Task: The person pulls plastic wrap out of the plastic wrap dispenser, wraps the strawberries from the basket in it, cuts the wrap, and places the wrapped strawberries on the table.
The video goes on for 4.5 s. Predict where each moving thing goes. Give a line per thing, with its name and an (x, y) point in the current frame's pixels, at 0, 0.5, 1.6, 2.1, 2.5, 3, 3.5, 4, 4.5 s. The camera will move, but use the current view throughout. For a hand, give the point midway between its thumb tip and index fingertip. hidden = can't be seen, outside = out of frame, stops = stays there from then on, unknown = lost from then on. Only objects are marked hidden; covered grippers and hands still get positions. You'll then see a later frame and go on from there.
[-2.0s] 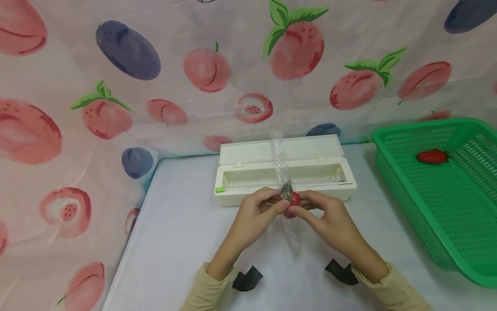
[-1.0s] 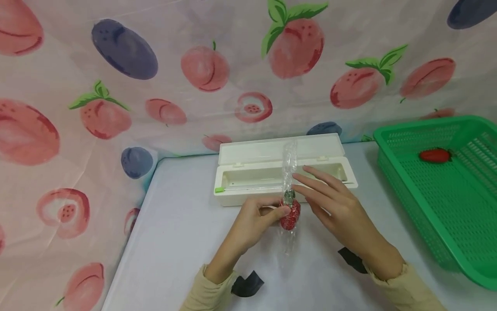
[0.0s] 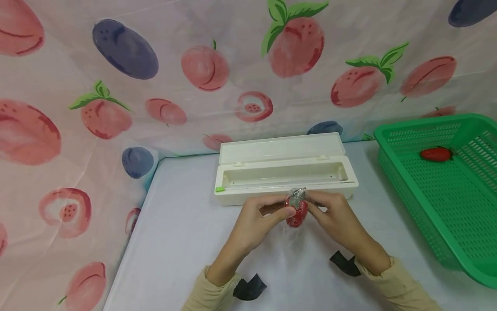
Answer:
strawberry in plastic wrap: (296, 210) (295, 205) (295, 200) (296, 197) (295, 196) (293, 201) (288, 198) (293, 197) (302, 207)
left hand: (297, 203) (294, 198) (292, 197) (292, 196) (292, 197) (288, 193) (285, 193) (287, 200) (302, 208)
right hand: (298, 199) (294, 199) (298, 196) (290, 198) (291, 202) (288, 206) (292, 204) (306, 191) (308, 189)

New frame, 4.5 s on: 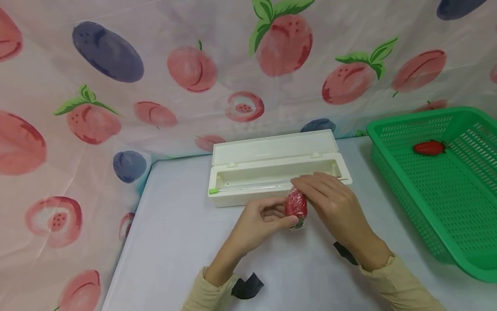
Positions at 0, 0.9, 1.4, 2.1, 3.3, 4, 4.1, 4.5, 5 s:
strawberry in plastic wrap: (296, 206) (298, 203) (296, 201) (293, 200) (288, 197) (297, 204) (298, 205) (291, 202) (292, 200)
left hand: (296, 208) (299, 205) (298, 204) (293, 202) (291, 199) (299, 208) (297, 207) (287, 198) (285, 196)
right hand: (301, 189) (293, 188) (296, 185) (299, 193) (294, 199) (300, 199) (301, 199) (300, 203) (292, 208)

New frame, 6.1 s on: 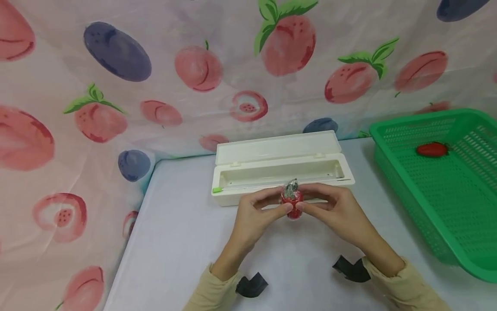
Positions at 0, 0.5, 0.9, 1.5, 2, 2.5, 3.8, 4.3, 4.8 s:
strawberry in plastic wrap: (292, 201) (286, 201) (264, 204) (221, 218) (202, 227) (192, 231) (191, 226) stops
left hand: (290, 198) (282, 198) (261, 200) (223, 212) (205, 220) (195, 223) (216, 196) (248, 188) (262, 182)
right hand: (297, 199) (292, 199) (295, 199) (308, 200) (317, 203) (323, 203) (320, 195) (314, 186) (310, 177)

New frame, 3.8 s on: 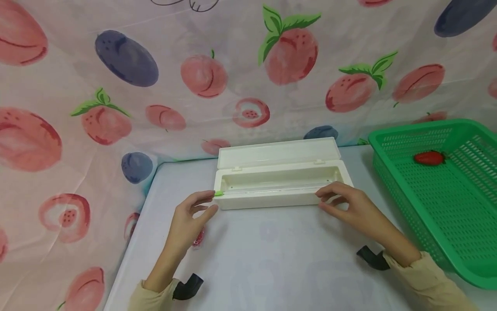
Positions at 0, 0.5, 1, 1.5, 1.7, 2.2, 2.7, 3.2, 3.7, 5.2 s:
clear plastic wrap sheet: hidden hidden hidden hidden hidden (291, 185) (289, 183) (289, 182) (284, 182) (280, 179)
left hand: (218, 200) (249, 193) (263, 187) (271, 183) (273, 183) (273, 188) (268, 187) (267, 188) (256, 185) (236, 179)
right hand: (319, 201) (314, 192) (310, 182) (307, 178) (309, 177) (316, 179) (316, 175) (315, 172) (316, 172) (325, 173)

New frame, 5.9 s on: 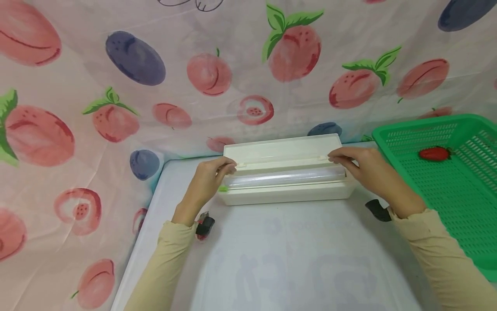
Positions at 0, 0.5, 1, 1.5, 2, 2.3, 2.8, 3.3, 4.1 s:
clear plastic wrap sheet: (283, 171) (284, 169) (285, 168) (285, 167) (285, 166) (285, 164) (286, 162) (288, 159) (289, 165)
left hand: (236, 167) (235, 164) (233, 163) (231, 160) (230, 157) (227, 153) (224, 147) (218, 139) (216, 150)
right hand: (332, 160) (337, 157) (339, 156) (341, 153) (343, 148) (345, 142) (350, 131) (358, 121) (370, 127)

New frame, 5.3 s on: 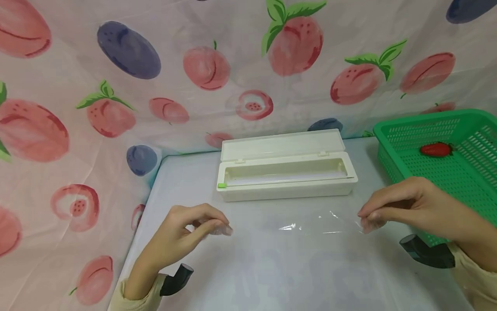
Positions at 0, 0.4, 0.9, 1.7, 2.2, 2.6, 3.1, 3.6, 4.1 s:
clear plastic wrap sheet: (292, 210) (293, 225) (291, 229) (290, 232) stops
left hand: (226, 226) (237, 253) (245, 261) (248, 264) (247, 270) (246, 275) (248, 268) (250, 260) (251, 265)
right hand: (368, 216) (366, 244) (352, 257) (341, 264) (340, 265) (340, 262) (340, 267) stops

